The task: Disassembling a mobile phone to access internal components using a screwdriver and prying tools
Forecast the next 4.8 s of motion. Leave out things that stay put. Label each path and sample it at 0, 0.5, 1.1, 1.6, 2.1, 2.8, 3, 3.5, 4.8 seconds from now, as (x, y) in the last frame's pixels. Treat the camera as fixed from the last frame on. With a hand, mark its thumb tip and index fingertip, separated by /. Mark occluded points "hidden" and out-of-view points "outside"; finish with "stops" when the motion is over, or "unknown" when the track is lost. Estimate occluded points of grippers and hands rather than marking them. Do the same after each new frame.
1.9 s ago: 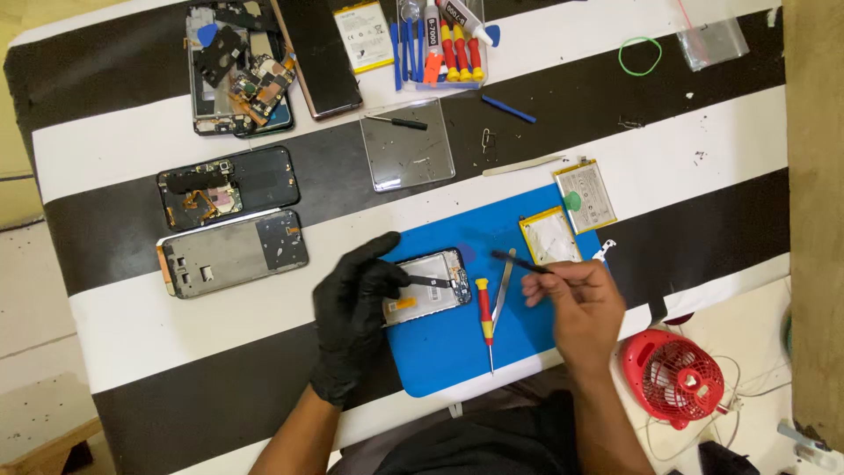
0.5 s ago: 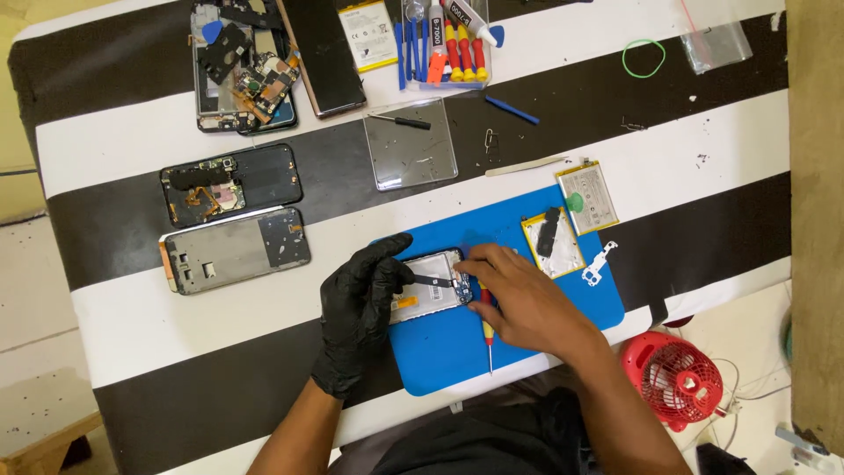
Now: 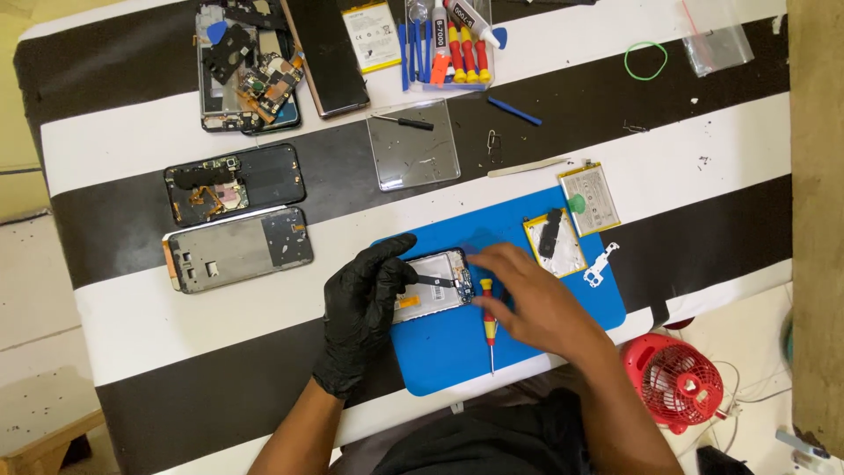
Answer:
metal tweezers: (509, 282) (509, 282) (509, 282) (506, 287) (514, 257) (475, 224) stops
left hand: (406, 263)/(411, 242) (398, 259)/(406, 255) (408, 268)/(409, 248) (406, 271)/(405, 247) (425, 282)/(429, 244) (468, 296)/(425, 229) (469, 305)/(430, 232) (463, 326)/(438, 243) unknown
right hand: (479, 303)/(468, 266) (487, 310)/(493, 278) (485, 305)/(487, 274) (498, 301)/(510, 304) (511, 282)/(519, 269) (477, 243)/(492, 181) (476, 242)/(491, 183) (475, 242)/(489, 179) (475, 241)/(487, 175)

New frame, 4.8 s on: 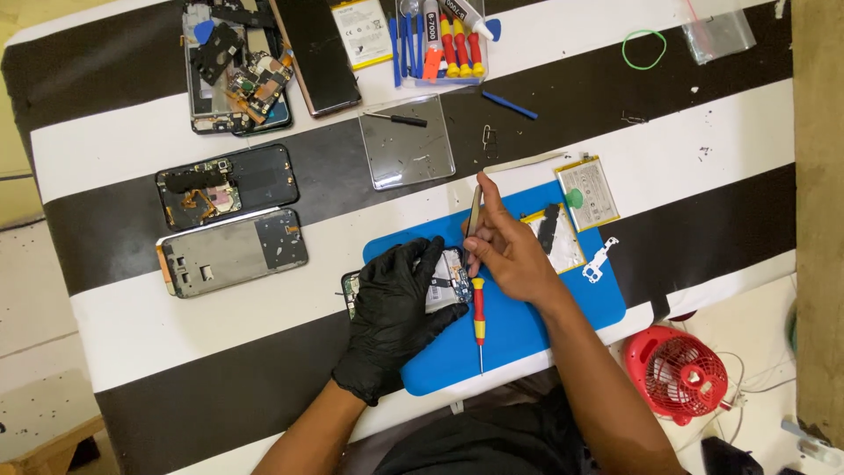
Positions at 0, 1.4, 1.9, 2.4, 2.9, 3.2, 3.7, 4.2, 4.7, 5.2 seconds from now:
metal tweezers: (472, 224) (469, 231) (470, 232) (477, 229) (479, 227) (479, 230) (483, 234) (493, 235) (531, 260) (534, 287)
right hand: (471, 241)/(482, 174) (468, 250)/(472, 186) (469, 250)/(472, 189) (472, 244)/(479, 183) (476, 244)/(483, 183) (476, 244)/(483, 184) (480, 251)/(495, 189) (488, 252)/(510, 191) (526, 272)/(558, 207) (531, 308)/(543, 244)

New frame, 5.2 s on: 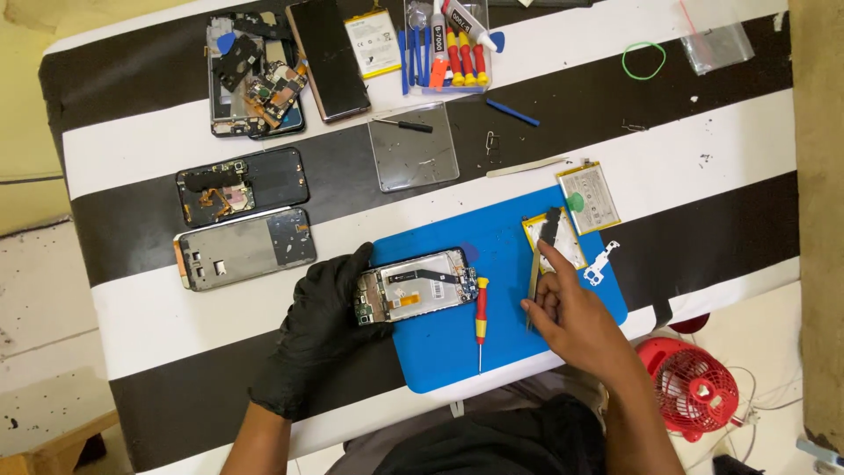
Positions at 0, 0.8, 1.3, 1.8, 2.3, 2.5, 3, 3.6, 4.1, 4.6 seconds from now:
opened phone with black flex cable: (415, 288) (409, 317) (412, 310) (413, 311) (412, 312) (411, 311) (421, 307) (428, 307) stops
red and yellow screwdriver: (480, 322) (480, 322) (480, 322) (480, 323) (495, 299) (486, 296) (488, 306) (432, 245) (418, 258) (413, 258)
left hand: (385, 318)/(369, 245) (371, 299)/(374, 253) (373, 335)/(374, 247) (371, 323)/(373, 250) (376, 328)/(378, 247) (384, 313)/(377, 237) (395, 314)/(394, 238) (401, 278)/(399, 233) (407, 269)/(397, 227) (406, 272)/(393, 224)
right hand: (532, 306)/(543, 243) (533, 301)/(545, 240) (522, 288)/(526, 253) (481, 299)/(490, 270) (509, 279)/(512, 258) (495, 288)/(495, 267) (487, 323)/(494, 283) (435, 252)/(451, 216) (424, 263)/(424, 246) (416, 266)/(417, 249)

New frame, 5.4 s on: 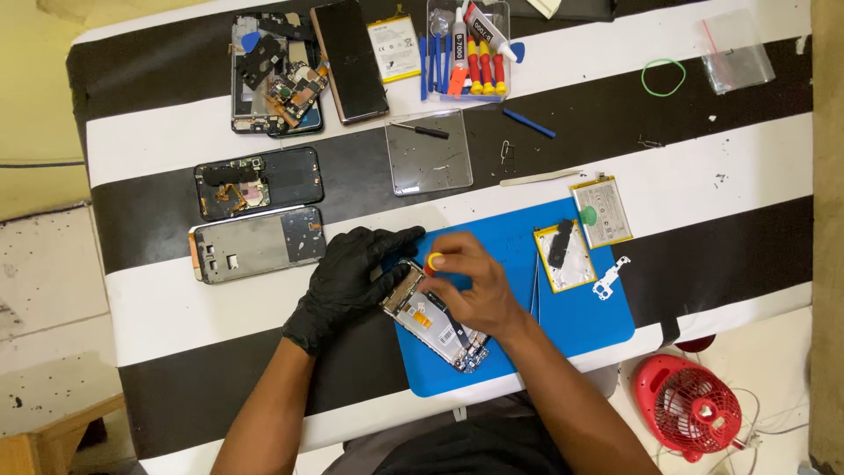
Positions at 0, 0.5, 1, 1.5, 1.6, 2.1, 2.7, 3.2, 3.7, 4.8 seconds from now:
red and yellow screwdriver: (430, 268) (430, 262) (430, 267) (436, 263) (435, 264) (436, 261) (438, 260) (442, 256) stops
left hand: (418, 274)/(405, 227) (420, 271)/(408, 227) (398, 264)/(403, 227) (402, 263)/(397, 228) (403, 260)/(398, 227) (406, 261)/(397, 227) (401, 263)/(400, 230) (410, 282)/(402, 238) (408, 277)/(402, 234) (416, 271)/(421, 252)
right hand: (424, 278)/(436, 262) (429, 268)/(428, 251) (421, 285)/(433, 248) (432, 275)/(447, 248) (439, 267)/(446, 245) (428, 277)/(444, 250) (439, 271)/(455, 232) (444, 267)/(468, 227) stops

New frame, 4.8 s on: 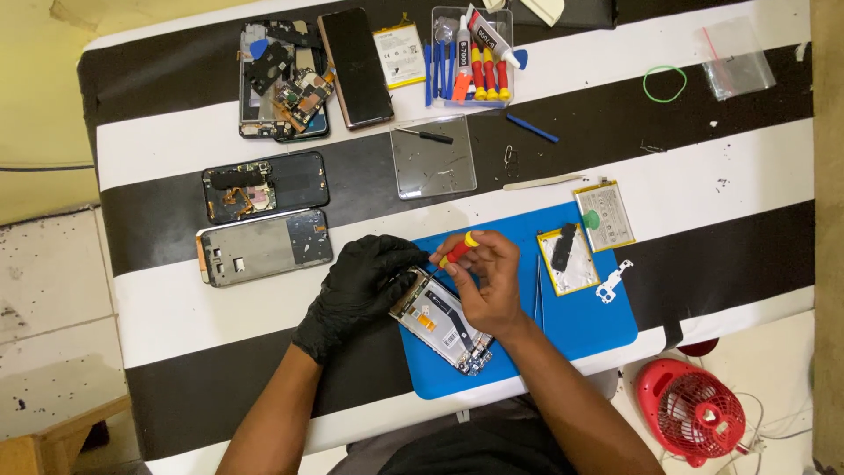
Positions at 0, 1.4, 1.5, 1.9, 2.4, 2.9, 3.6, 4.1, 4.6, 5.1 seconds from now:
red and yellow screwdriver: (448, 259) (447, 256) (450, 257) (441, 268) (433, 269) (382, 247) stops
metal tweezers: (538, 290) (538, 290) (538, 290) (538, 290) (538, 290) (535, 281) (468, 264) (472, 261) (533, 259) (545, 270)
left hand: (420, 274)/(425, 256) (419, 273)/(426, 260) (420, 274)/(426, 260) (419, 274)/(426, 260) (436, 282)/(427, 254) (422, 258)/(405, 247) (419, 247)/(406, 233) stops
right hand: (452, 265)/(475, 232) (449, 264)/(473, 231) (451, 264)/(475, 230) (448, 269)/(455, 248) (443, 271)/(442, 253) (529, 303)/(551, 298) (457, 267)/(462, 261) (460, 263)/(465, 260) (516, 258)/(530, 254) (530, 268)/(546, 264)

